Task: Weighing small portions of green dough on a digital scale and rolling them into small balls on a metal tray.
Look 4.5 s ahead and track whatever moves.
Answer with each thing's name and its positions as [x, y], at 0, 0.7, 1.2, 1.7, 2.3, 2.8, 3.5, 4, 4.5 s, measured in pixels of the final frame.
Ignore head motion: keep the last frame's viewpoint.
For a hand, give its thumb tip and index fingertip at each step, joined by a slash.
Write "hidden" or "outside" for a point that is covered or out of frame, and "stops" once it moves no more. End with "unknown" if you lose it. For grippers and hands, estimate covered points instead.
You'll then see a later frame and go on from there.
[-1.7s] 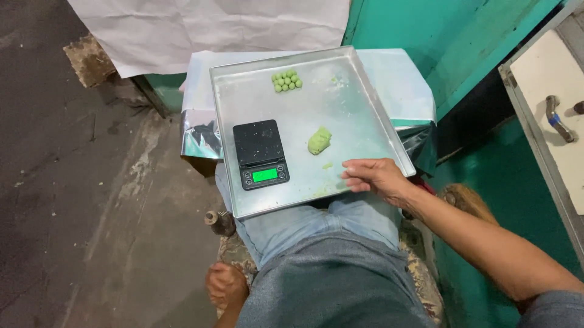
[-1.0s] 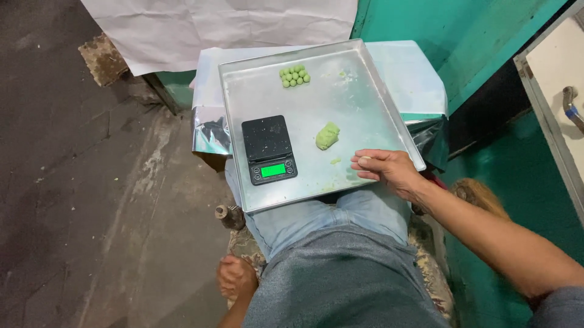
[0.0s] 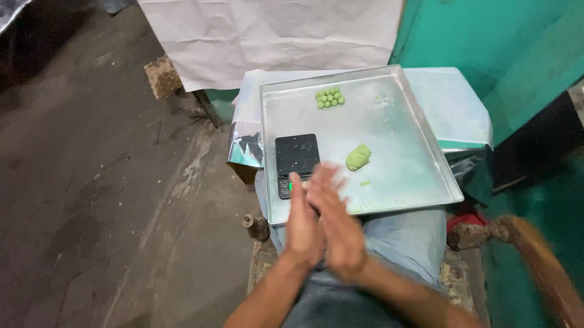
left hand: [291, 181]/[334, 168] [297, 230]/[336, 164] [321, 234]/[349, 188] [300, 214]/[338, 164] [320, 214]/[330, 184] [330, 212]/[357, 197] [328, 193]/[353, 178] [331, 206]/[344, 185] [329, 205]/[326, 185]
right hand: [327, 218]/[318, 189] [361, 185]/[364, 170] [373, 229]/[370, 171] [350, 243]/[371, 172] [339, 242]/[360, 194] [326, 234]/[334, 177] [316, 214]/[323, 169] [338, 213]/[344, 159] [330, 211]/[325, 192]

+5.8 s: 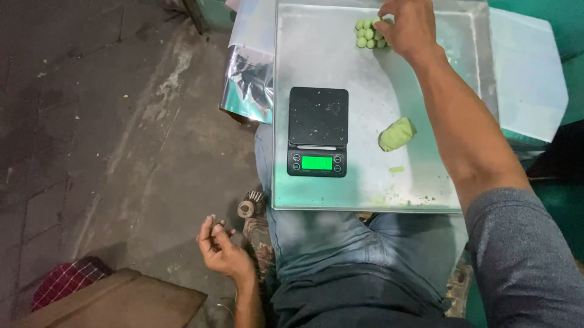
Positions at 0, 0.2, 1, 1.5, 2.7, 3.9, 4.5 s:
large lump of green dough: [397, 134] [397, 134] [397, 134] [406, 155] [389, 174] [386, 160] [383, 167]
small green dough ball: hidden [383, 20] [406, 29] stops
left hand: [215, 229]/[209, 220] [216, 225]/[212, 216] [285, 214]/[295, 217] [425, 185]/[423, 160] [404, 192]/[403, 159] [403, 182]/[392, 164] [400, 184]/[393, 163]
right hand: [378, 25]/[383, 15] [375, 26]/[381, 19] [390, 105]/[389, 88] [401, 148]/[401, 137] [396, 164]/[391, 164] [400, 168]/[397, 157] [399, 167]/[397, 162]

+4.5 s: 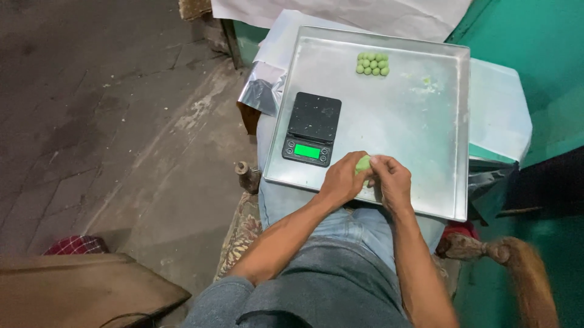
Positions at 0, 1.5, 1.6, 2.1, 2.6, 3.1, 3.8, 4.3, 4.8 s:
large lump of green dough: [363, 165] [368, 161] [368, 160] [364, 167] [361, 176] [366, 174] [360, 177] [351, 176] [361, 173]
small piece of green dough: hidden hidden hidden hidden hidden hidden [374, 167] [324, 124] [325, 124]
left hand: [371, 171]/[368, 155] [366, 172]/[359, 154] [365, 172]/[359, 153] [362, 175]/[362, 151] [362, 180]/[371, 164] [370, 176]/[371, 166] [367, 171]/[370, 162] [318, 128]/[321, 118] [362, 182]/[366, 159]
right hand: [372, 158]/[372, 157] [381, 156]/[383, 154] [379, 156]/[383, 155] [376, 169]/[378, 167] [365, 173]/[367, 171] [372, 173]/[375, 168] [374, 167]/[381, 157] [380, 165]/[380, 160] [368, 175]/[370, 170]

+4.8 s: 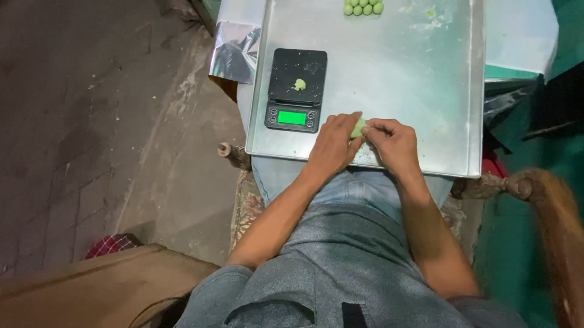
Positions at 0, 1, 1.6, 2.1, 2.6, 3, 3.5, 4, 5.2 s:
large lump of green dough: [357, 128] [357, 135] [348, 133] [351, 134] [346, 130] [340, 130] [345, 129] [348, 131] [352, 132]
left hand: [359, 139]/[359, 112] [363, 129]/[366, 122] [298, 85]/[301, 79] [301, 83]/[299, 84] [298, 84]/[298, 87] [297, 83]/[297, 82] [293, 79]/[294, 73] [288, 75]/[288, 66] [359, 136]/[353, 102]
right hand: [363, 131]/[365, 124] [367, 124]/[369, 121] [371, 121]/[368, 124] [372, 122]/[370, 128] [368, 120]/[367, 120] [361, 122]/[359, 125] [365, 125]/[363, 126] [372, 122]/[368, 125] [355, 124]/[357, 113]

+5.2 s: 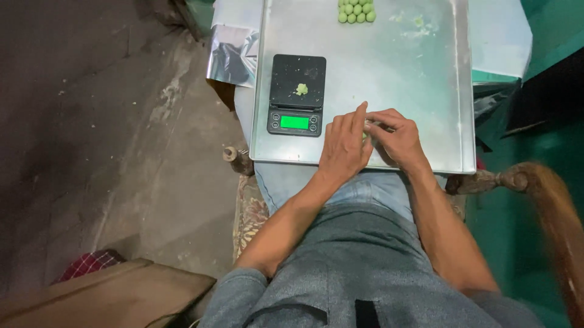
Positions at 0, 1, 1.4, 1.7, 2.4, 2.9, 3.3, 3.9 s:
large lump of green dough: [364, 135] [358, 131] [365, 136] [353, 135] [351, 129] [352, 133] [352, 136] [340, 141]
left hand: [367, 139]/[364, 105] [362, 138]/[362, 112] [367, 131]/[369, 123] [324, 95]/[326, 98] [372, 201]/[400, 119] [399, 105]/[416, 76] [291, 68]/[289, 58] [294, 98]/[295, 95]
right hand: [363, 127]/[364, 116] [372, 123]/[372, 131] [375, 124]/[369, 124] [380, 121]/[375, 112] [374, 114]/[368, 116] [383, 116]/[382, 112] [377, 107]/[375, 97] [332, 150]/[330, 140]

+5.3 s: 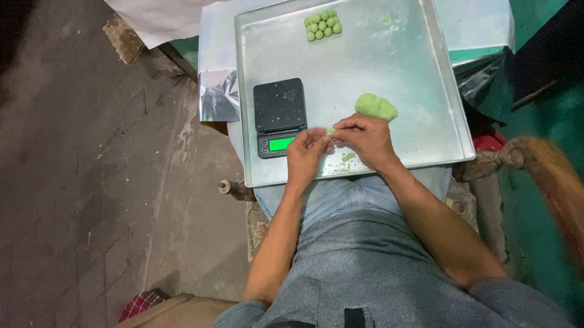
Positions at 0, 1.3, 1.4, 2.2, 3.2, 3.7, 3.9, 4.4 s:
right hand: [334, 133]/[335, 124] [334, 135]/[334, 125] [332, 137]/[333, 128] [333, 137]/[334, 128] [331, 138]/[328, 136] [334, 141]/[334, 134] [335, 143]/[336, 133] [333, 139]/[331, 130]

